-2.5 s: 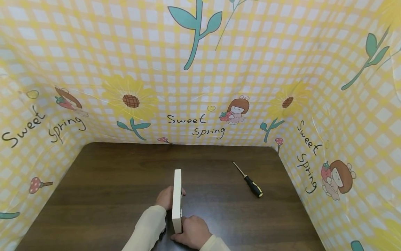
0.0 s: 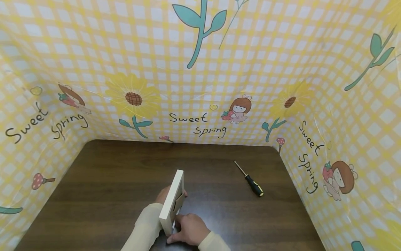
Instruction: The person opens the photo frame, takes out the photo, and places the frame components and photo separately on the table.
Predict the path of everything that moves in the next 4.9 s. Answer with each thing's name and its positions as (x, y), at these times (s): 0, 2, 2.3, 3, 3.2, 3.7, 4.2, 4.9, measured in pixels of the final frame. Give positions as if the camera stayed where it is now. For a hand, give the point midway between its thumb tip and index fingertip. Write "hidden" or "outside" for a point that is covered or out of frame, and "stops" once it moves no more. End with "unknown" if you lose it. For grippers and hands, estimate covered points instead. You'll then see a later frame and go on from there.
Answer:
white photo frame: (174, 203) (174, 207) (174, 206) (172, 206) (171, 206) (169, 204) (167, 200) (167, 197)
right hand: (167, 233) (174, 177) (171, 173) (172, 180) (170, 179) (170, 178) (170, 176) (168, 174)

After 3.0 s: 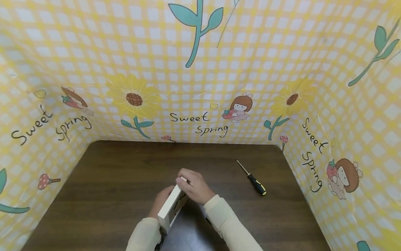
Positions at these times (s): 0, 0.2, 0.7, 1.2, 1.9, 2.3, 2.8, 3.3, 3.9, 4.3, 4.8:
white photo frame: (174, 206) (172, 205) (169, 204) (168, 199) (168, 197) (169, 195) (170, 195) (171, 194) (175, 192) (177, 191) (181, 190)
left hand: (171, 188) (166, 183) (154, 186) (155, 189) (152, 189) (152, 190) (152, 189) (152, 188) (157, 186) (158, 185) (161, 183)
right hand: (172, 179) (171, 179) (171, 178) (170, 176) (169, 174) (169, 172) (173, 172) (174, 172) (181, 171) (183, 171) (188, 172)

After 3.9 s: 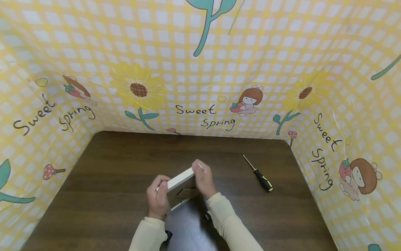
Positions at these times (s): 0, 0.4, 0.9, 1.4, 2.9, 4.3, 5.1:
white photo frame: (180, 188) (183, 187) (186, 185) (191, 185) (196, 183) stops
left hand: (162, 181) (163, 180) (166, 178) (170, 176) (175, 171) stops
right hand: (187, 167) (189, 167) (194, 168) (199, 168) (206, 169) (208, 168) (207, 172)

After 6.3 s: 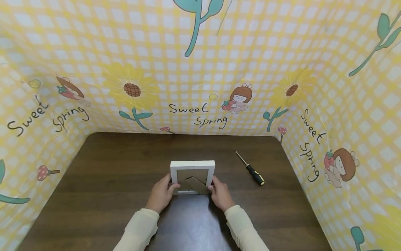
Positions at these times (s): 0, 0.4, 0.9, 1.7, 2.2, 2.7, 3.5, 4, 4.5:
white photo frame: (192, 178) (192, 176) (192, 171) (192, 168) (192, 166) (192, 166) (193, 169) stops
right hand: (202, 184) (201, 181) (201, 178) (199, 177) (199, 177) (199, 177) (199, 181) (198, 181) (197, 174)

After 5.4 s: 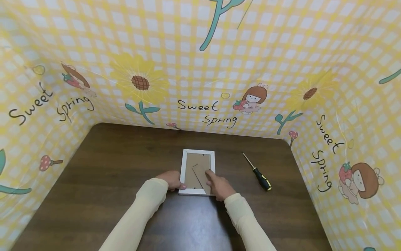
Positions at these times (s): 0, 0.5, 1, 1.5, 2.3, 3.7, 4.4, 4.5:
white photo frame: (197, 172) (199, 174) (199, 176) (200, 178) hidden (200, 180) stops
black and yellow screwdriver: (258, 173) (258, 173) (258, 173) (258, 173) (258, 173) (230, 179) (218, 181) (217, 180)
left hand: (175, 186) (180, 174) (181, 175) (182, 178) unknown
right hand: (199, 176) (201, 178) (201, 179) (206, 178) (251, 173) (223, 180) (213, 184) (212, 184)

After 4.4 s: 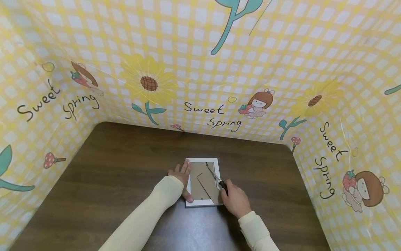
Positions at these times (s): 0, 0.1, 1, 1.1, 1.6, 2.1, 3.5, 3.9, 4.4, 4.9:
black and yellow screwdriver: (222, 183) (220, 183) (211, 185) (211, 184) (210, 182) (214, 175) (213, 150) stops
right hand: (216, 186) (215, 186) (206, 187) (205, 188) (205, 184) (208, 177) (205, 145) (205, 143) (204, 141) (202, 138)

